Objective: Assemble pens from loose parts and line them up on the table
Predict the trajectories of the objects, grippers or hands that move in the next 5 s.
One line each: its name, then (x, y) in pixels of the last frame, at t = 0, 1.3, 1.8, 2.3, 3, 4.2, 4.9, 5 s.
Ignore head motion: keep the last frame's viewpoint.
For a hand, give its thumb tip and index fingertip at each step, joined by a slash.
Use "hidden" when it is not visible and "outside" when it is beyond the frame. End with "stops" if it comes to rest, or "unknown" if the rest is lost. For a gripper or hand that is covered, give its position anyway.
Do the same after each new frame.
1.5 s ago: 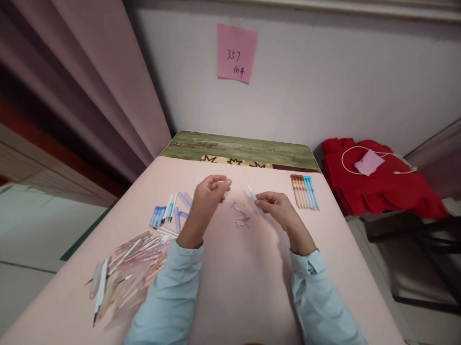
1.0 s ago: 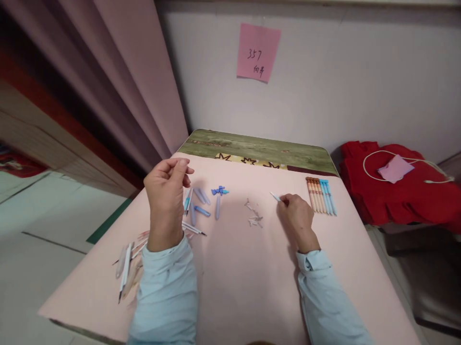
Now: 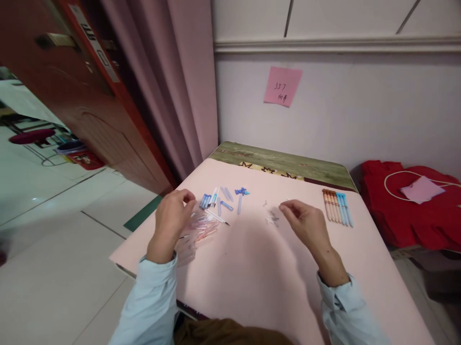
blue pen barrel: (227, 206) (261, 205) (266, 212) (263, 211) (258, 205) (251, 201) stops
left hand: (194, 201)/(195, 202) (259, 210)/(259, 208) (267, 215)/(268, 212) (268, 212)/(267, 211) (262, 206)/(261, 207) (256, 204)/(255, 202) (252, 204)/(251, 200) (252, 204)/(251, 200)
right hand: (283, 208)/(283, 211) (297, 221)/(293, 223) (277, 213)/(277, 207) (273, 218)/(273, 215) (281, 207)/(280, 208) (270, 207)/(269, 210) (263, 202)/(265, 203) (262, 202)/(264, 203)

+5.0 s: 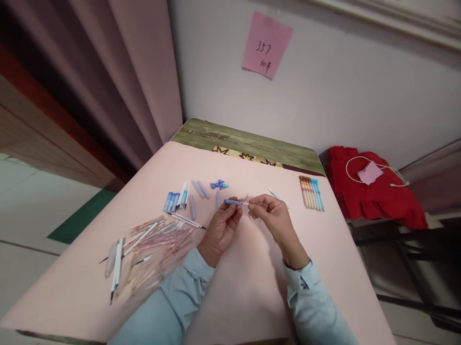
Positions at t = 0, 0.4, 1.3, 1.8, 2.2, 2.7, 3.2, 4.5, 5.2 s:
blue pen barrel: (232, 201) (235, 203) (236, 204) (234, 200) (238, 185) (237, 189) (236, 189) (240, 191) (235, 189)
left hand: (235, 205)/(234, 200) (239, 207)/(237, 202) (237, 206)/(237, 203) (236, 197)/(237, 197) (236, 186)/(239, 185) (235, 188)/(237, 187) (234, 188)/(236, 187) (238, 190)/(241, 189) (230, 191)/(235, 188)
right hand: (249, 206)/(250, 204) (245, 209)/(246, 207) (265, 198)/(264, 199) (263, 213)/(266, 215) (259, 217)/(262, 216) (265, 210)/(269, 214) (251, 211)/(259, 212) (259, 210)/(260, 213) (268, 210)/(264, 213)

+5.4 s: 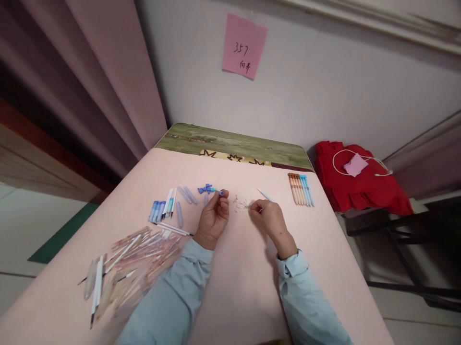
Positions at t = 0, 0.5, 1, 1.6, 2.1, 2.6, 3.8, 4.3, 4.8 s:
blue pen barrel: (221, 193) (228, 194) (236, 199) (238, 201) (236, 200) (222, 192) (233, 199) (231, 199) (228, 196)
left hand: (218, 195)/(222, 192) (225, 196)/(228, 194) (237, 199)/(240, 200) (240, 201)/(242, 202) (232, 199)/(234, 198) (220, 193)/(222, 192) (232, 198)/(235, 199) (231, 199)/(234, 200) (227, 196)/(229, 197)
right hand: (255, 212)/(251, 215) (254, 208)/(254, 211) (249, 204)/(247, 204) (246, 203)/(246, 203) (265, 195)/(263, 195) (258, 200)/(254, 200) (241, 198)/(237, 198) (239, 200)/(234, 198) (272, 200)/(273, 197)

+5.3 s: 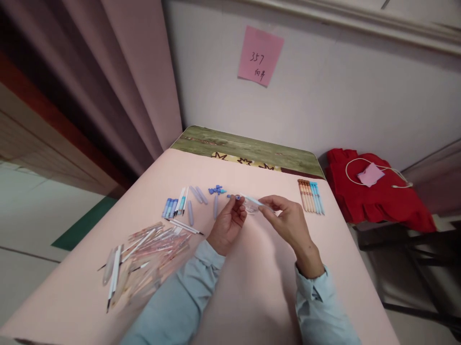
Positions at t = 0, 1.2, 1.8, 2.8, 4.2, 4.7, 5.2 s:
white and pale blue pen body: (256, 202) (254, 204) (250, 203) (248, 201) (243, 206) (245, 209) (248, 202)
blue pen barrel: (235, 196) (233, 197) (232, 196) (231, 195) (232, 190) (238, 193) (243, 190)
left hand: (235, 197)/(238, 198) (240, 197)/(242, 198) (239, 196)/(239, 197) (239, 196)/(239, 197) (240, 196)/(242, 201) (246, 199)/(247, 204) (210, 190)/(211, 182)
right hand: (263, 207)/(260, 204) (255, 205)/(255, 205) (256, 202)/(258, 212) (257, 203)/(258, 214) (245, 207)/(243, 218) (242, 213)/(244, 221) (246, 208)/(246, 213)

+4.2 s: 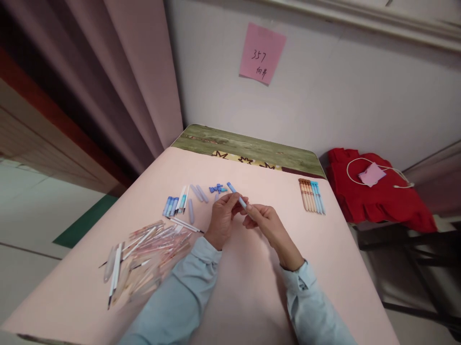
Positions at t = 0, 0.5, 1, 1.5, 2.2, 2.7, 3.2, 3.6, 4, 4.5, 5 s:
white and pale blue pen body: (243, 204) (245, 207) (249, 201) (247, 201) (238, 209) (238, 210) (238, 210) (237, 219) (252, 217) (327, 211) (309, 195)
blue pen barrel: (233, 189) (239, 192) (244, 189) (242, 189) (228, 196) (228, 196) (231, 197) (233, 202) (253, 200) (329, 197) (311, 184)
blue pen clip top: (212, 189) (212, 189) (212, 189) (216, 188) (222, 187) (222, 188) (226, 189) (231, 191) (254, 187) (330, 186) (312, 176)
left hand: (241, 195)/(242, 199) (247, 198)/(248, 203) (211, 189)/(212, 181) (217, 191)/(220, 188) (221, 184)/(224, 187) (220, 183)/(224, 187) (226, 185)/(226, 188) (231, 187)/(230, 192) (229, 187)/(241, 197) (274, 225)/(272, 231) (277, 228)/(273, 234)
right hand: (246, 206)/(243, 216) (243, 211)/(245, 219) (246, 206)/(246, 212) (244, 207)/(245, 213) (239, 216)/(242, 225) (240, 216)/(242, 224) (240, 215)/(241, 225) (234, 221)/(237, 219) (252, 220)/(253, 218) (328, 211)/(327, 212) (311, 199)/(310, 200)

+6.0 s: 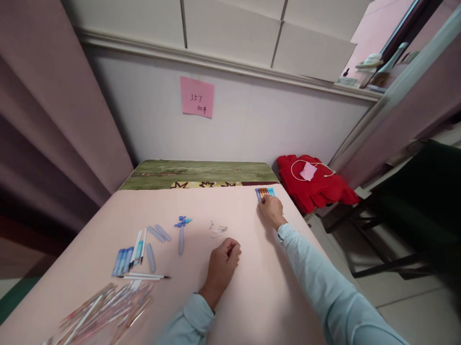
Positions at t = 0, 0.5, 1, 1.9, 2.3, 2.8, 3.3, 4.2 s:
white and pale blue pen body: (259, 199) (264, 212) (264, 212) (264, 212) (264, 212) (264, 212) (264, 212) hidden
left hand: (241, 246)/(240, 253) (241, 247)/(240, 253) (243, 247)/(240, 252) (240, 255)/(241, 258) (237, 254)/(239, 257) (196, 246)/(197, 244) (137, 262)/(136, 268) (182, 247)/(181, 251)
right hand: (262, 203)/(262, 203) (262, 231)/(262, 239) (261, 238)/(260, 243) (259, 242)/(259, 246) (262, 240)/(263, 243) (255, 191)/(253, 193) (263, 190)/(262, 192) (237, 200)/(236, 204)

